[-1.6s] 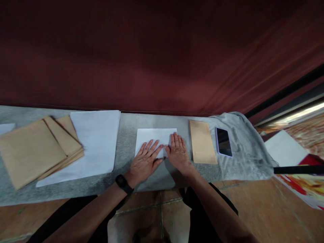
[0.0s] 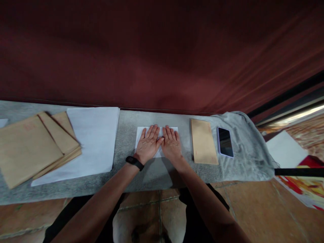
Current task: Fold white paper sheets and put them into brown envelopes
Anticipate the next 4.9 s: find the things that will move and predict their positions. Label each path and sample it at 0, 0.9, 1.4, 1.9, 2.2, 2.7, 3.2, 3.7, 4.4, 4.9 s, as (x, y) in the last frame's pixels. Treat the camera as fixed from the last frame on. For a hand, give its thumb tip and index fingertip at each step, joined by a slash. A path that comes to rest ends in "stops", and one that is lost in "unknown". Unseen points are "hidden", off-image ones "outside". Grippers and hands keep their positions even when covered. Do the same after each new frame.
left hand: (162, 139)/(161, 128) (161, 144)/(159, 132) (159, 152)/(162, 140) (161, 153)/(161, 141) (157, 149)/(154, 136) (159, 144)/(160, 133) (161, 139)/(162, 130) (163, 143)/(163, 133) (160, 148)/(159, 135) (157, 146)/(155, 132)
right hand: (163, 139)/(163, 129) (171, 131)/(170, 126) (159, 143)/(158, 134) (163, 145)/(165, 134) (164, 144)/(169, 133) (162, 149)/(163, 137) (152, 166)/(154, 152) (165, 154)/(161, 148) (166, 146)/(169, 134) (166, 144)/(168, 134)

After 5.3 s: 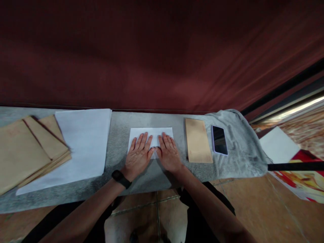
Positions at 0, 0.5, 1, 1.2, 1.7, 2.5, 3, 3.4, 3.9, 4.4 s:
left hand: (153, 150)/(152, 137) (158, 147)/(160, 137) (156, 140)/(155, 130) (154, 142)/(152, 130) (153, 157)/(155, 144) (152, 147)/(151, 135) (155, 146)/(153, 134) (152, 144)/(154, 133) (149, 140)/(149, 130) (156, 143)/(159, 135)
right hand: (157, 149)/(159, 137) (163, 146)/(165, 135) (164, 146)/(166, 135) (165, 146)/(166, 135) (154, 147)/(153, 137) (156, 143)/(159, 133) (159, 142)/(166, 131) (158, 146)/(161, 136) (149, 162)/(149, 149) (153, 161)/(148, 154)

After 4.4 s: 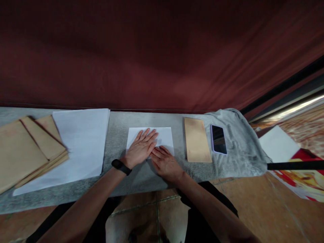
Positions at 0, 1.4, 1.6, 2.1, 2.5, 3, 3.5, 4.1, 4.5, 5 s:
left hand: (154, 143)/(158, 135) (156, 153)/(155, 139) (161, 162)/(163, 146) (163, 158)/(163, 142) (154, 148)/(152, 134) (147, 144)/(146, 131) (144, 142)/(141, 130) (149, 141)/(150, 130) (149, 139)/(147, 128) (149, 150)/(146, 137)
right hand: (152, 161)/(146, 154) (161, 142)/(165, 132) (164, 141)/(165, 131) (165, 140)/(166, 130) (165, 140)/(167, 130) (153, 146)/(155, 134) (159, 140)/(164, 130) (151, 140)/(152, 131) (153, 137)/(156, 128) (157, 139)/(161, 129)

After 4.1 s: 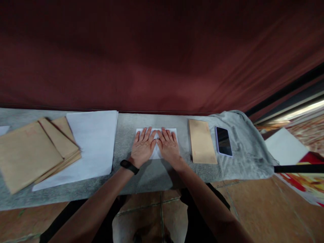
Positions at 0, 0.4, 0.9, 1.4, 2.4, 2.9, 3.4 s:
folded white paper sheet: (156, 143) (156, 143) (156, 143) (156, 143) (158, 140) (161, 136) (154, 161)
left hand: (155, 141)/(156, 131) (156, 139)/(153, 129) (156, 151)/(152, 138) (154, 160)/(157, 148) (159, 157)/(156, 142) (138, 136)/(149, 134) (146, 154)/(152, 143)
right hand: (157, 141)/(158, 132) (159, 138)/(162, 129) (163, 139)/(167, 130) (160, 154)/(161, 143) (176, 138)/(175, 140) (161, 159)/(155, 153) (167, 146)/(161, 141)

